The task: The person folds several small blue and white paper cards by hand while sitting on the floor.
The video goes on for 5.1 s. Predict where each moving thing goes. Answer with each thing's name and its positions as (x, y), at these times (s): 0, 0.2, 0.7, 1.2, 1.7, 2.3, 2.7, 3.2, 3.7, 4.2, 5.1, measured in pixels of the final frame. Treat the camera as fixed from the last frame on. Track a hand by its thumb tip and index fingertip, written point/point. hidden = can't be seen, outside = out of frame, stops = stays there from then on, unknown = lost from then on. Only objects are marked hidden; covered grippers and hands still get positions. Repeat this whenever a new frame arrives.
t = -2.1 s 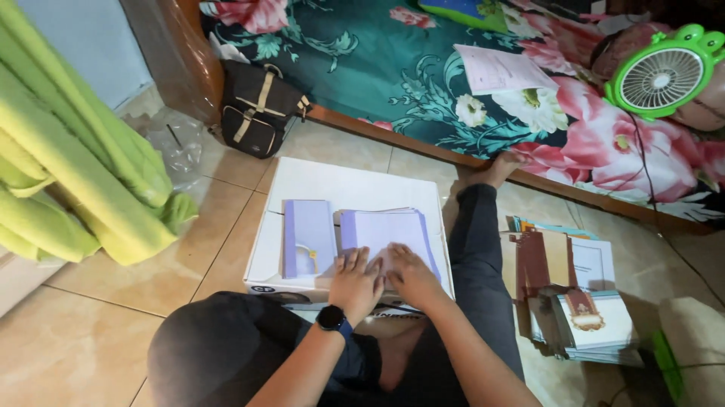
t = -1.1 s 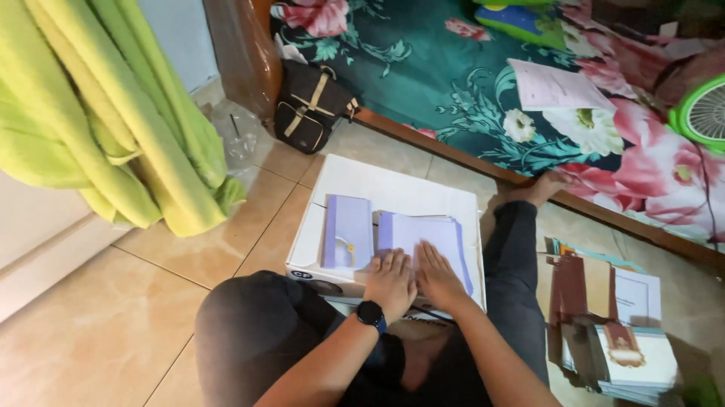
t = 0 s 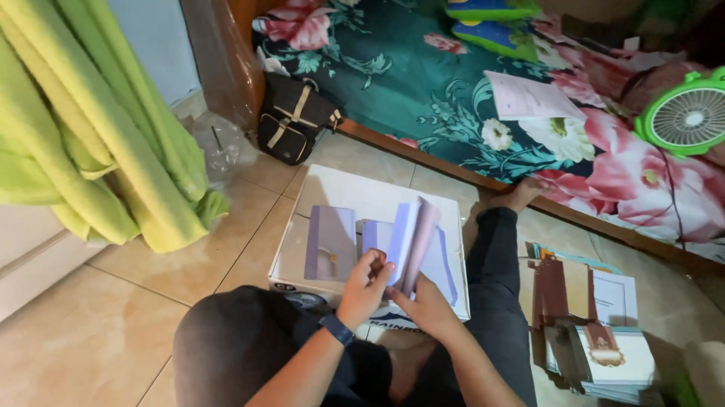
lavender and white paper card: (411, 244) (416, 255) (402, 262) (400, 263) (399, 260) (414, 265) (414, 265) (414, 265) (414, 265) hidden hidden
lavender and white paper card: (331, 243) (331, 243) (331, 243) (331, 243) (331, 243) (331, 243) (340, 246) (347, 239) (411, 258) (410, 266) (396, 259)
left hand: (390, 269)/(388, 267) (376, 262)/(373, 261) (403, 295)/(391, 269) (393, 291)/(392, 270) (391, 288)/(386, 263) (380, 287)/(380, 268) (334, 258)/(311, 251) (327, 256)/(316, 244) (396, 281)/(392, 275) (393, 286)/(393, 266) (405, 303)/(388, 270)
right hand: (393, 293)/(399, 288) (437, 286)/(443, 284) (437, 283)/(442, 274) (402, 266)/(406, 244) (397, 278)/(399, 254) (404, 298)/(402, 273) (404, 302)/(409, 273) (402, 302)/(410, 272) (410, 293)/(409, 276) (434, 290)/(447, 276) (401, 281)/(401, 256)

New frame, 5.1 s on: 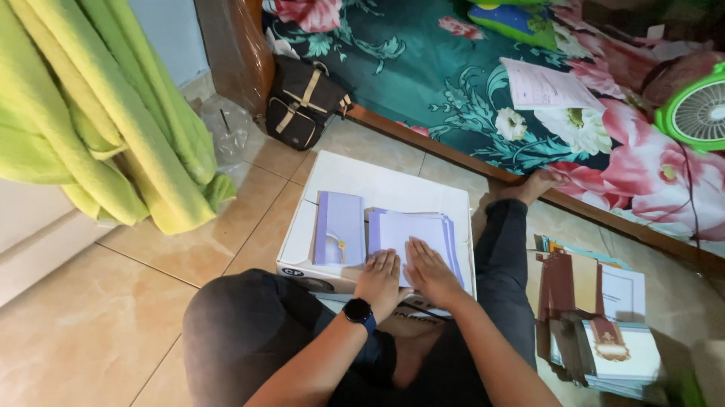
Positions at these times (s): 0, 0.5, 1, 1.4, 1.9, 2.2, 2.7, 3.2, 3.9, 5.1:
lavender and white paper card: (340, 228) (340, 228) (340, 228) (340, 228) (351, 225) (381, 223) (417, 254) stops
lavender and white paper card: hidden hidden hidden hidden hidden (340, 227) (340, 227) (340, 227) (340, 227) (355, 218)
left hand: (412, 290)/(396, 257) (411, 287)/(396, 257) (410, 289)/(395, 259) (386, 267)/(385, 256) (338, 241)/(329, 239) (361, 238)/(361, 238) (386, 266)/(396, 242) (399, 274)/(397, 265) (401, 301)/(393, 257) (338, 227)/(331, 228)
right hand: (409, 268)/(409, 244) (400, 238)/(402, 217) (410, 270)/(409, 246) (410, 246)/(411, 228) (358, 270)/(357, 258) (371, 246)/(398, 222) (437, 279)/(451, 261) (404, 256)/(406, 232) (402, 247)/(407, 224) (409, 275)/(413, 252)

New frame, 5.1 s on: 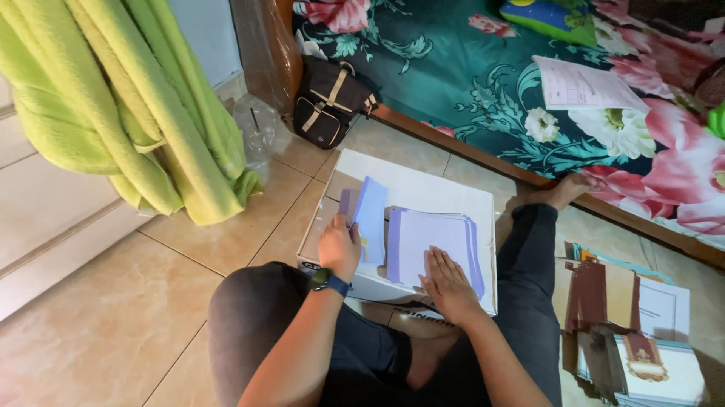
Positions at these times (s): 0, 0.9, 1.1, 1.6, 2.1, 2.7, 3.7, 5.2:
lavender and white paper card: (369, 218) (431, 249) (426, 250) (423, 248) (424, 248) (425, 248) (435, 254) hidden
lavender and white paper card: (348, 207) (348, 207) (348, 207) (348, 207) (348, 207) (348, 207) (367, 217) (427, 249)
left hand: (355, 227)/(347, 228) (401, 258)/(395, 227) (423, 279)/(418, 256) (428, 298)/(420, 266) (425, 292)/(407, 252) (425, 288)/(409, 256) (363, 227)/(360, 228) (416, 268)/(417, 252)
right hand: (424, 276)/(429, 253) (461, 269)/(468, 261) (459, 270)/(468, 263) (427, 265)/(423, 244) (434, 276)/(440, 253) (420, 246)/(424, 225) (374, 253)/(377, 239) (427, 245)/(429, 224)

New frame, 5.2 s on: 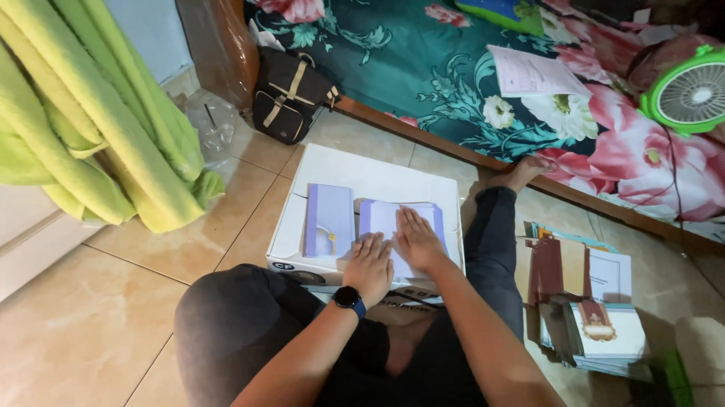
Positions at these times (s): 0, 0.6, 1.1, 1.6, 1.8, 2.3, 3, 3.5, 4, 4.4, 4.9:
lavender and white paper card: (400, 236) (399, 239) (416, 235) stops
lavender and white paper card: (328, 220) (328, 220) (328, 220) (328, 220) (328, 220) (328, 220) (328, 220) (340, 222) (343, 221) (365, 209) (397, 225)
white cardboard box: (367, 219) (367, 219) (367, 219) (367, 219) (367, 219) (383, 220) (393, 223) stops
left hand: (390, 256)/(390, 241) (387, 264)/(387, 243) (389, 259)/(389, 239) (389, 259)/(387, 237) (385, 256)/(386, 237) (294, 222)/(286, 221) (300, 226)/(285, 216) (327, 228)/(313, 215) (331, 233)/(314, 217) (361, 222)/(358, 225) (360, 220)/(354, 219)
right hand: (399, 233)/(400, 212) (393, 229)/(395, 208) (398, 245)/(398, 241) (369, 406)/outside outside (454, 244)/(467, 255) (374, 261)/(382, 231) (354, 236)/(360, 225) (352, 247)/(358, 234) (366, 235)/(376, 220) (436, 241)/(432, 240)

